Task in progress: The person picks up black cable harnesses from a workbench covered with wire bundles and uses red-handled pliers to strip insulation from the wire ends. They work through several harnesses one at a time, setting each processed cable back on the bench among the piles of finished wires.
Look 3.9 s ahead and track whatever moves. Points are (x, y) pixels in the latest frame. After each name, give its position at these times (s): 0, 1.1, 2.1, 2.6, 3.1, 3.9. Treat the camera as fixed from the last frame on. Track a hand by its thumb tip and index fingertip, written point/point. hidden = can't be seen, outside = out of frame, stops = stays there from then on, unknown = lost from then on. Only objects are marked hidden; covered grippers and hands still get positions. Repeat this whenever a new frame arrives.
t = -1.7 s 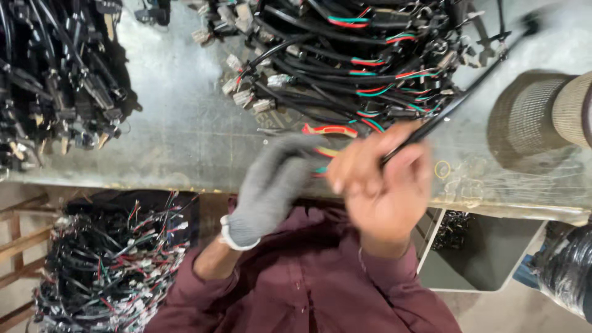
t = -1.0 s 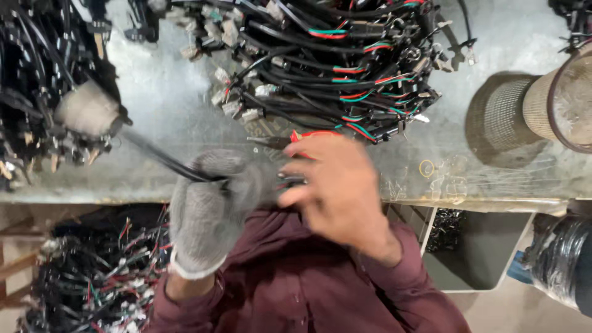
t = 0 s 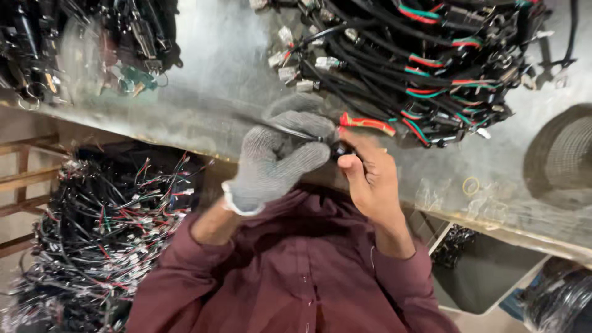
red-handled pliers: (352, 125) (352, 125) (352, 125) (369, 133) (348, 155) (343, 167)
black cable harness: (282, 130) (318, 91) (331, 83) (368, 81) (395, 108) (387, 99)
left hand: (320, 155)/(325, 136) (345, 176)/(337, 141) (329, 157)/(339, 132) (309, 149)/(321, 133) (312, 161)/(316, 121) (306, 173)/(312, 134)
right hand: (340, 168)/(338, 156) (348, 168)/(339, 150) (338, 163)/(350, 133) (356, 143)/(365, 128) (323, 143)/(351, 143) (331, 171)/(347, 162)

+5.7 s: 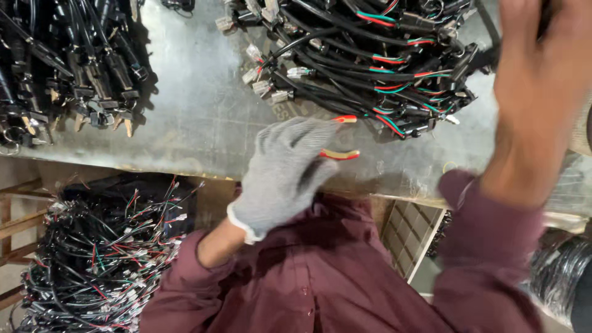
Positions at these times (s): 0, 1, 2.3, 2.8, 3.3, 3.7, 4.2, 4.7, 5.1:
black cable harness: hidden (381, 142) (332, 172) (343, 164) (336, 172) (349, 175) (279, 205) (282, 190) (263, 134)
left hand: (333, 170)/(331, 124) (318, 183)/(315, 140) (310, 187)/(301, 130) (330, 190)/(340, 145) (332, 199)/(337, 147) (331, 173)/(346, 141) (355, 236)/(354, 242) (311, 200)/(302, 183) (280, 165)/(282, 143)
right hand: outside (400, 139)/(392, 129) (323, 179)/(324, 165) (349, 167)/(360, 142) (336, 170)/(349, 165) (365, 181)/(364, 171) (355, 220)/(404, 211) (462, 161)/(487, 138) (308, 174)/(302, 174)

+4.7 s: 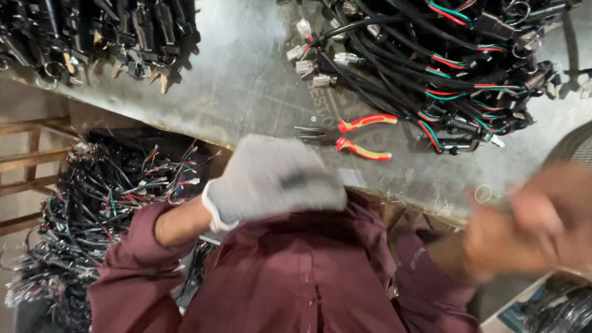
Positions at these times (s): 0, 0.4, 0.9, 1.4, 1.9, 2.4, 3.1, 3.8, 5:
red-handled pliers: (344, 136) (344, 136) (344, 136) (344, 136) (344, 136) (344, 136) (344, 139) (357, 163) (355, 175)
black cable harness: (310, 180) (298, 118) (259, 144) (304, 119) (322, 110) (285, 181) (333, 87) (394, 115) (384, 112)
left hand: (339, 198)/(332, 177) (314, 155)/(320, 133) (320, 171)/(311, 145) (335, 171)/(328, 137) (340, 163)/(338, 129) (336, 218)/(346, 199) (315, 157)/(323, 129) (315, 174)/(322, 137) (321, 177)/(333, 143)
right hand: (516, 194)/(549, 175) (334, 168)/(327, 166) (342, 170)/(336, 144) (349, 174)/(346, 144) (350, 164)/(336, 159) (349, 212)/(325, 172) (335, 164)/(356, 125) (346, 160)/(354, 143) (340, 177)/(358, 167)

